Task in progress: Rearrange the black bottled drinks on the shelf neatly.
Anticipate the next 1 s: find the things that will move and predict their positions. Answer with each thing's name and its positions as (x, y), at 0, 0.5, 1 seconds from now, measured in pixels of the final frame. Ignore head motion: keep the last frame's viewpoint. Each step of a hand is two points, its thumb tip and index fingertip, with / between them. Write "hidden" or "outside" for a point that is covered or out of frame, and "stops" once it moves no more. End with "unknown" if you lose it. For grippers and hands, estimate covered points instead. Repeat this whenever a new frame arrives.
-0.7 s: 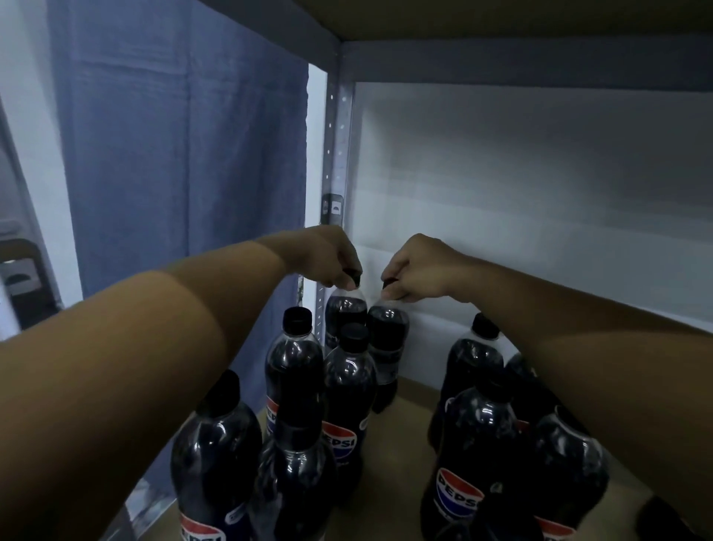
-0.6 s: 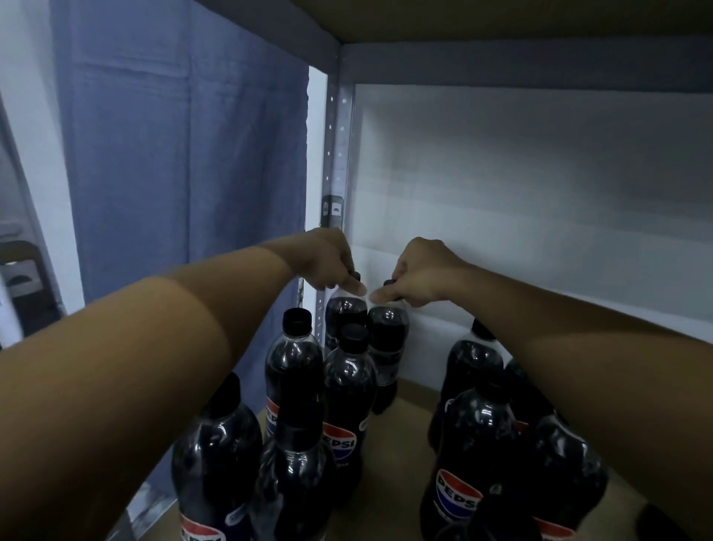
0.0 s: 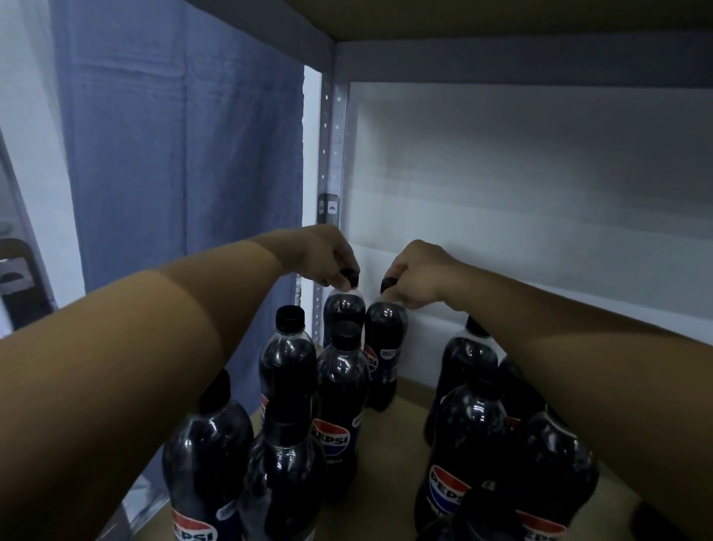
left hand: (350, 286)/(354, 273) (348, 297)/(351, 285) (332, 294)/(339, 286)
right hand: (380, 298)/(388, 289) (371, 305)/(388, 298) (366, 307)/(373, 295)

